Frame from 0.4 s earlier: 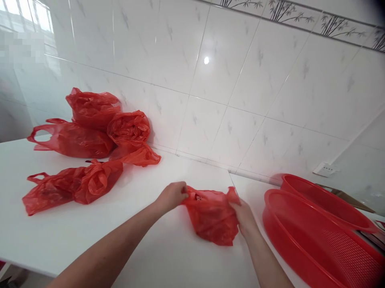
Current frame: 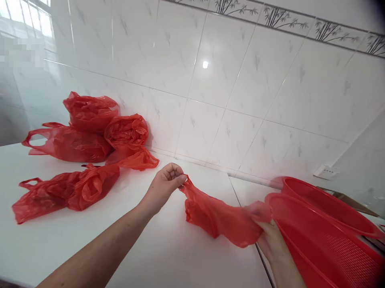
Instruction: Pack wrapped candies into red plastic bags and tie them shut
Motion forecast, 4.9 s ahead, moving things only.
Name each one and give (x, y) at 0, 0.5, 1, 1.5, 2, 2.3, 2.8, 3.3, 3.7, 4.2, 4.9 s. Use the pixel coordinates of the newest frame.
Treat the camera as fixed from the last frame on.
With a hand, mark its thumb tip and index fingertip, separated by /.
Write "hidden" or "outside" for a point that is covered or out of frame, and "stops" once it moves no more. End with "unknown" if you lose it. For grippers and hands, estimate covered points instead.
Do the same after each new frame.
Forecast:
red plastic bag of candies: (220, 216) (218, 214) (206, 209) (206, 213) (209, 207) (212, 218) (210, 222) (207, 231) (211, 230) (206, 230) (203, 234)
left hand: (186, 175)/(183, 173) (206, 204)/(193, 184) (188, 187)/(188, 185) (188, 190)/(187, 188) (184, 186)/(187, 185) (196, 193)/(203, 194) (194, 191)/(199, 192) (206, 205)/(203, 204) (210, 211)/(212, 203) (201, 198)/(200, 203) (203, 214)/(198, 211)
right hand: (252, 213)/(251, 210) (230, 200)/(224, 193) (234, 194)/(231, 196) (221, 207)/(215, 198) (237, 204)/(227, 192) (232, 197)/(227, 193) (234, 195)/(222, 195) (206, 205)/(203, 204) (212, 199)/(212, 204) (208, 208)/(206, 201) (208, 209)/(204, 206)

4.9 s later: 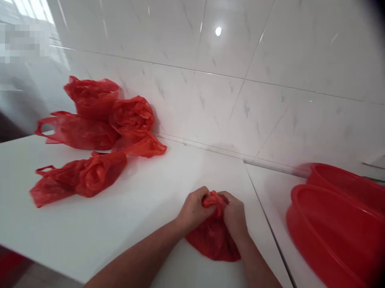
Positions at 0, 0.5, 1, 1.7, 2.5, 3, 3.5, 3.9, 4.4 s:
red plastic bag of candies: (214, 232) (218, 230) (223, 228) (228, 214) (126, 148) (74, 170) stops
empty red plastic bag: (141, 145) (141, 145) (141, 145) (141, 145) (141, 145) (141, 145) (160, 154) (208, 208) (210, 231)
left hand: (214, 208)/(208, 205) (209, 200)/(204, 202) (211, 198)/(210, 203) (211, 196)/(204, 177) (114, 151)/(117, 135) (120, 155)/(112, 143) (159, 171)/(164, 165) (188, 217)/(198, 220) (198, 211)/(201, 191)
right hand: (220, 203)/(215, 199) (222, 200)/(218, 194) (241, 197)/(242, 191) (244, 197)/(242, 194) (228, 194)/(224, 194) (226, 196)/(222, 195) (225, 196)/(221, 195) (210, 208)/(215, 183) (205, 222)/(200, 219)

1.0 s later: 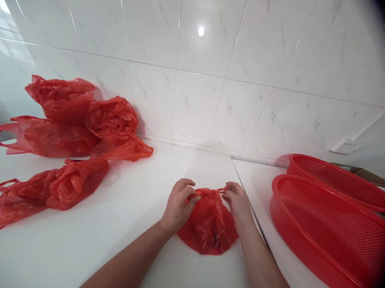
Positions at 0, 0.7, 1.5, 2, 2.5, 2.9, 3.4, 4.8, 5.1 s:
red plastic bag of candies: (208, 224) (213, 210) (102, 153) (40, 183) stops
empty red plastic bag: (125, 149) (125, 149) (125, 149) (125, 149) (141, 156) (191, 206) (193, 227) outside outside
left hand: (196, 196)/(194, 201) (196, 194)/(189, 176) (87, 157)/(89, 139) (97, 161)/(87, 149) (143, 174)/(149, 167) (174, 218)/(184, 219) (184, 211)/(187, 190) (166, 277)/(166, 266) outside
right hand: (225, 192)/(226, 186) (229, 191)/(228, 189) (213, 191)/(211, 191) (212, 192)/(209, 192) (211, 192)/(208, 192) (195, 206)/(200, 181) (190, 220)/(186, 218) unknown

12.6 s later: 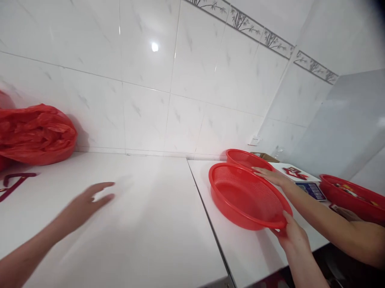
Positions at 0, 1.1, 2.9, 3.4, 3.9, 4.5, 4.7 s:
red perforated plastic basket: (248, 197) (263, 208) (228, 191) stops
red bag stuffed with spare bags: (37, 134) (37, 134) (94, 151) (138, 167) (124, 158) (109, 151) (109, 151)
left hand: (112, 196)/(112, 186) (150, 197)/(151, 189) (95, 180)/(101, 177) (124, 195)/(131, 180) (125, 173)/(128, 160) (141, 185)/(142, 182) (129, 182)/(127, 182)
right hand: (277, 210)/(281, 210) (261, 220)/(263, 209) unknown

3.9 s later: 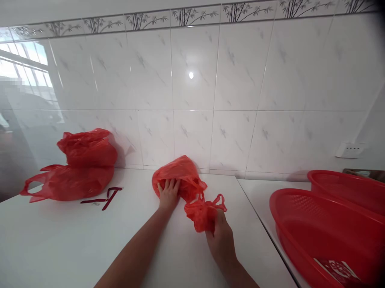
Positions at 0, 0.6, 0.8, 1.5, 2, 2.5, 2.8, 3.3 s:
red bag stuffed with spare bags: (178, 178) (166, 172) stops
thin red plastic bag: (202, 214) (205, 214) (204, 205) (211, 216) (206, 217) (211, 220) (202, 211) (208, 212)
left hand: (178, 192)/(180, 179) (196, 211)/(195, 205) (184, 205)/(182, 204) (211, 237)/(206, 237) (190, 211)/(187, 211) (194, 220)/(198, 205) (187, 204)/(186, 210) unknown
right hand: (209, 222)/(206, 213) (218, 223)/(210, 211) (233, 212)/(230, 204) (216, 221)/(215, 220) (224, 216)/(226, 216) (233, 213)/(234, 210) (224, 218)/(224, 207) (232, 219)/(227, 217)

